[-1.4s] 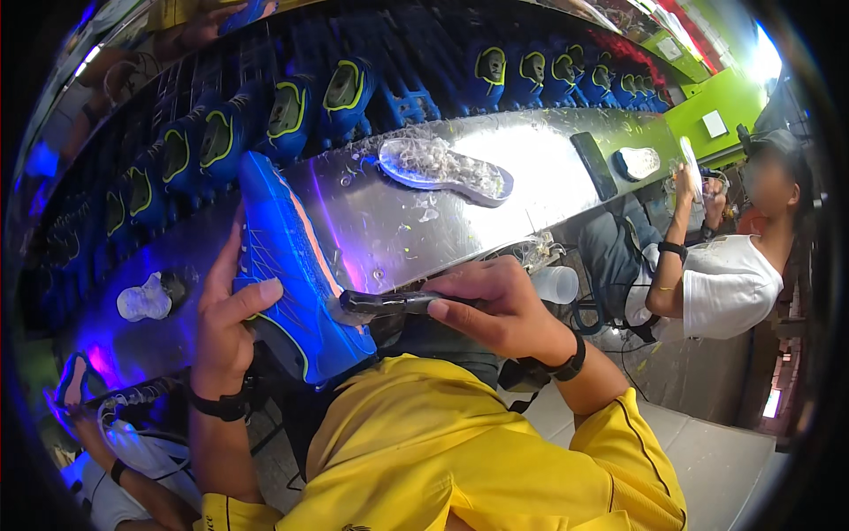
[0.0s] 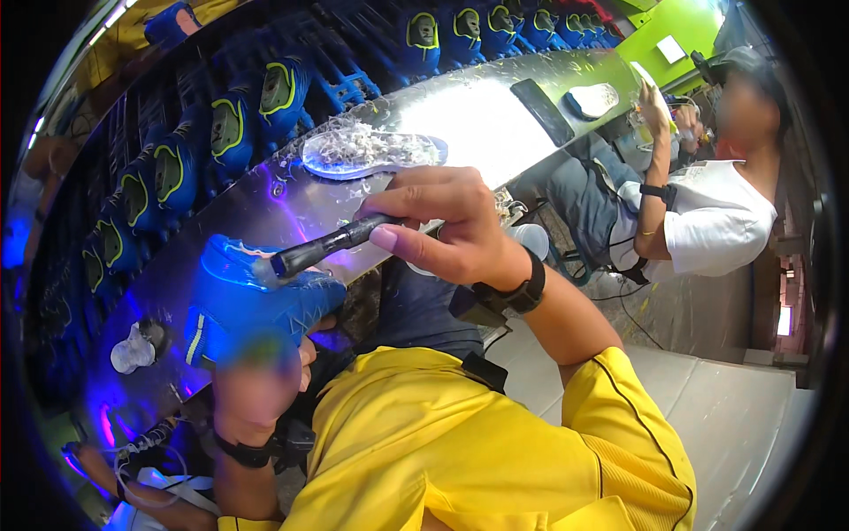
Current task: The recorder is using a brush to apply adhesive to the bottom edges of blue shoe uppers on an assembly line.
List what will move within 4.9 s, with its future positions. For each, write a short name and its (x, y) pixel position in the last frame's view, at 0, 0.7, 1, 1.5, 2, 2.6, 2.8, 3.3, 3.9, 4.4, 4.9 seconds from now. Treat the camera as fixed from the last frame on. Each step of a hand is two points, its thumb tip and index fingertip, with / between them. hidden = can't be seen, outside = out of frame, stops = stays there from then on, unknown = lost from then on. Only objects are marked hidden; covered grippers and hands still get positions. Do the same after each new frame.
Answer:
black-handled adhesive brush: (322, 247) (395, 226) (454, 169) (438, 179) (390, 197) (389, 224) (394, 232) (309, 264) (263, 275) (272, 333) (285, 369)
blue shoe upper with lime trim: (259, 305) (323, 238) (356, 49) (368, 46) stops
blue shoe upper with lime trim: (229, 130) (229, 130) (229, 130) (229, 130) (229, 130) (230, 130) (204, 154) (166, 296) (234, 356) (237, 361) (234, 352)
left hand: (239, 309)/(298, 317) (277, 217)/(306, 196) (348, 57)/(334, 18) (320, 54)/(314, 32) (211, 112)/(199, 111) (237, 112)/(217, 110) (197, 176)/(187, 148) (206, 317)/(155, 284) (255, 366)/(213, 354) (255, 365)/(211, 359) (261, 354)/(205, 335)
right hand: (385, 238)/(371, 211) (430, 227)/(417, 218) (473, 205)/(456, 187) (457, 214)/(442, 200) (416, 237)/(402, 225) (415, 265)/(401, 250) (409, 275)/(405, 249) (333, 282)/(337, 280) (285, 285)/(290, 284) (297, 336)/(304, 346) (319, 372)/(306, 360)

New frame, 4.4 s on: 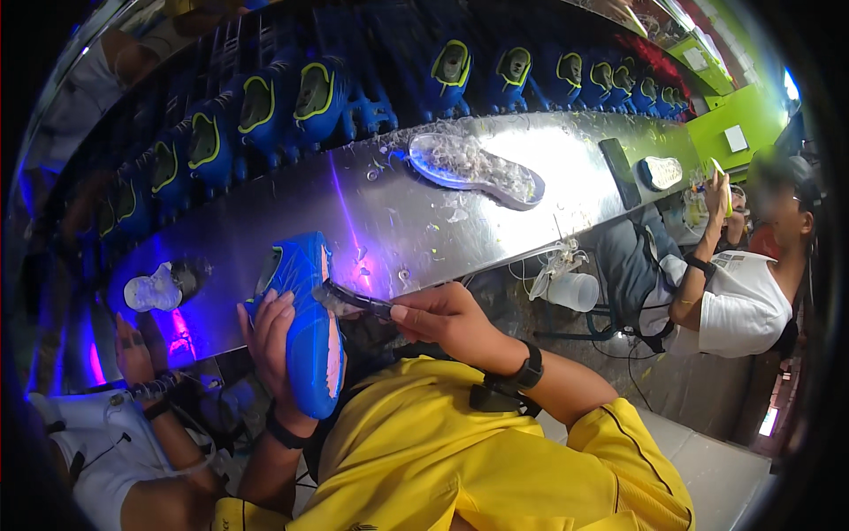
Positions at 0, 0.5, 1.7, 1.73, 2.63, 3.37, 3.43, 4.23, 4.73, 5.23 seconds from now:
black-handled adhesive brush: (361, 303) (388, 340) (364, 240) (364, 243) (399, 275) (426, 324) (429, 324) (486, 273) (498, 242) (488, 240)
blue shoe upper with lime trim: (308, 323) (321, 309) (281, 189) (279, 191) (327, 305) (319, 292) (314, 289) (330, 299) (322, 297) (345, 292)
left hand: (328, 332)/(288, 307) (350, 319)/(307, 274) (306, 254)/(291, 183) (303, 252)/(287, 179) (325, 341)/(283, 231) (294, 320)/(267, 213) (286, 309)/(263, 208) (292, 277)/(288, 243) (286, 305)/(350, 315) (325, 297)/(383, 314)
right hand: (394, 312)/(390, 326) (428, 350)/(414, 335) (399, 253)/(388, 237) (397, 256)/(388, 241) (441, 294)/(429, 275) (482, 327)/(465, 308) (487, 329)/(470, 312) (564, 276)/(553, 239) (561, 252)/(550, 208) (527, 247)/(517, 229)

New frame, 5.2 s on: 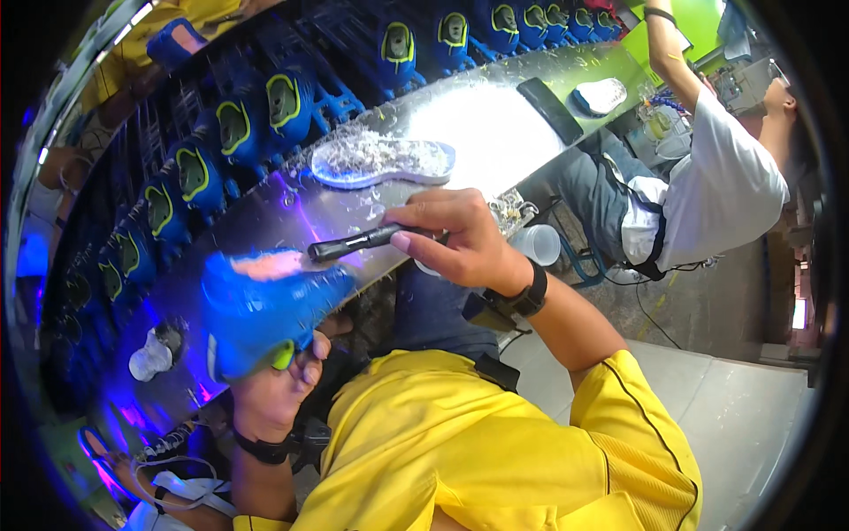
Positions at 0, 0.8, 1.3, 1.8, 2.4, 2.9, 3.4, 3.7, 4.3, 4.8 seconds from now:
black-handled adhesive brush: (358, 243) (474, 176) (598, 214) (414, 132) (317, 235) (282, 282) (270, 303) (264, 311) (276, 358) (278, 362)
blue shoe upper with lime trim: (269, 308) (352, 63) (340, 69) stops
blue shoe upper with lime trim: (236, 131) hidden hidden (244, 139) (191, 263) (238, 346) (248, 360) (246, 360) (243, 356) (233, 336)
left hand: (254, 316)/(305, 319) (361, 62)/(340, 31) (317, 66)/(300, 37) (262, 101)/(243, 88) (188, 275)/(168, 244) (258, 356)/(205, 336) (265, 368)/(220, 364) (264, 368)/(219, 365) (262, 365)/(214, 355) (256, 348)/(199, 321)
right hand: (399, 239)/(391, 223) (510, 202)/(488, 194) (635, 241)/(618, 240) (474, 157)/(478, 192) (344, 253)/(339, 268) (307, 291)/(311, 303) (292, 312)/(297, 316) (286, 319)/(292, 320) (304, 362)/(299, 356) (308, 369)/(296, 351)

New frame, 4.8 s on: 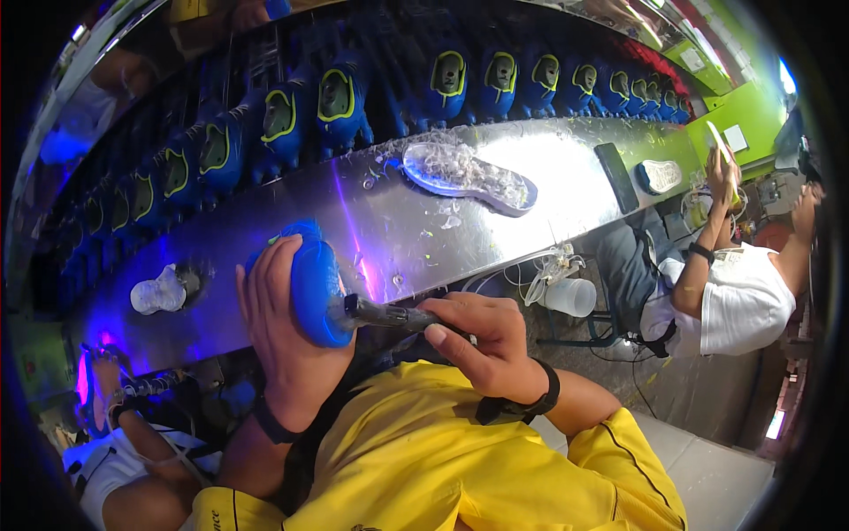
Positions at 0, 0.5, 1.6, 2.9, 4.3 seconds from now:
black-handled adhesive brush: (391, 317) (364, 234) (375, 249) (423, 320) (458, 243)
blue shoe upper with lime trim: (312, 283) (294, 231) (251, 212) (313, 299) (321, 292)
left hand: (343, 302)/(301, 241) (315, 263)/(298, 201) (273, 257)/(223, 176) (277, 306)/(253, 211) (287, 299)/(352, 317)
right hand: (429, 331)/(420, 309) (413, 253)/(405, 225) (403, 268)/(395, 257) (479, 326)/(465, 312) (512, 250)/(497, 222)

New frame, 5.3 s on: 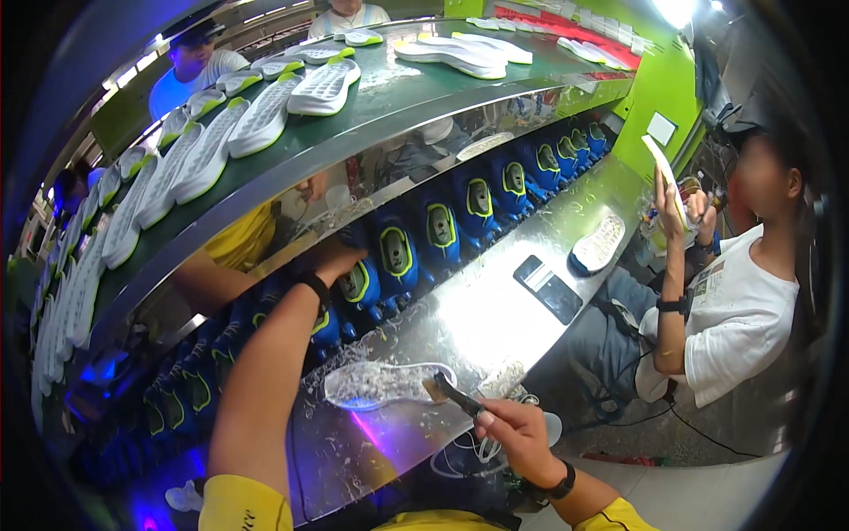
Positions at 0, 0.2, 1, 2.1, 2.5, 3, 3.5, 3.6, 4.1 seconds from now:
black-handled adhesive brush: (458, 397) (456, 397) (391, 460) (320, 492) (291, 475) (319, 499) (301, 470) (303, 474) (314, 507)
blue shoe upper with lime trim: (356, 276) (361, 271) (335, 306) stops
blue shoe upper with lime trim: hidden hidden (223, 420) (260, 509) (283, 521) (288, 521) stops
left hand: (366, 252)/(341, 230) (361, 248)/(344, 234) (185, 401)/(197, 380) (284, 514)/(231, 493) (306, 527)/(256, 520) (312, 528)/(267, 524) (314, 530)/(276, 527) (314, 530)/(275, 527) (307, 527)/(269, 526)
right hand: (481, 418)/(470, 405) (478, 420)/(467, 409) (416, 479)/(412, 465) (341, 499)/(339, 508) (310, 485)/(315, 499) (336, 503)/(343, 512) (320, 478)/(328, 476) (322, 483)/(327, 478) (332, 508)/(333, 507)

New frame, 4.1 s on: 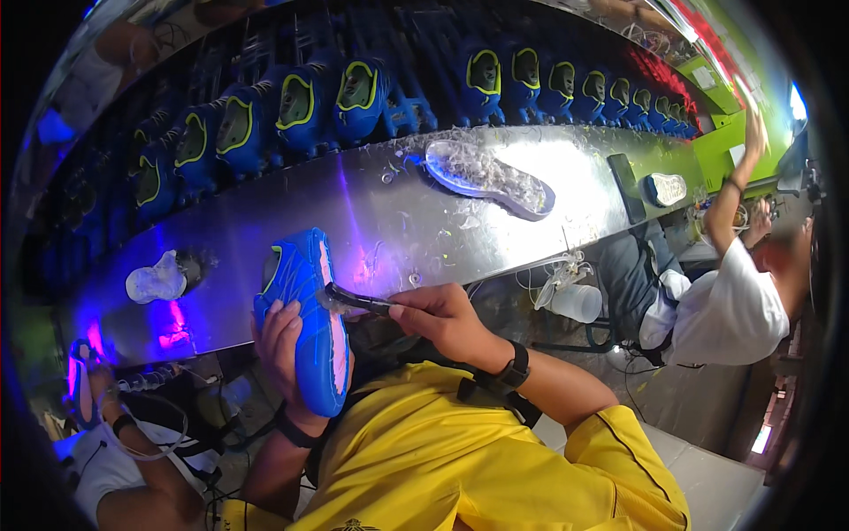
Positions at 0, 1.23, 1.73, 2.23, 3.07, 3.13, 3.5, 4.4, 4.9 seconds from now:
black-handled adhesive brush: (358, 303) (424, 297) (379, 220) (361, 236) (413, 275) (424, 286) (426, 281) (507, 292) (516, 252)
blue shoe upper with lime trim: (312, 319) (343, 267) (308, 217) (286, 188) (342, 316) (346, 316) (350, 317) (340, 301) (333, 292)
left hand: (338, 334)/(297, 321) (359, 279)/(325, 215) (326, 249)/(307, 182) (310, 243)/(292, 178) (343, 342)/(291, 223) (347, 345)/(296, 224) (337, 348)/(291, 223) (286, 255)/(308, 244) (295, 296)/(364, 312)
right hand: (389, 306)/(381, 308) (468, 318)/(459, 295) (424, 239)/(415, 213) (391, 255)/(384, 240) (455, 284)/(446, 265) (470, 298)/(459, 279) (477, 301)/(467, 285) (576, 297)/(567, 262) (565, 263)/(554, 227)

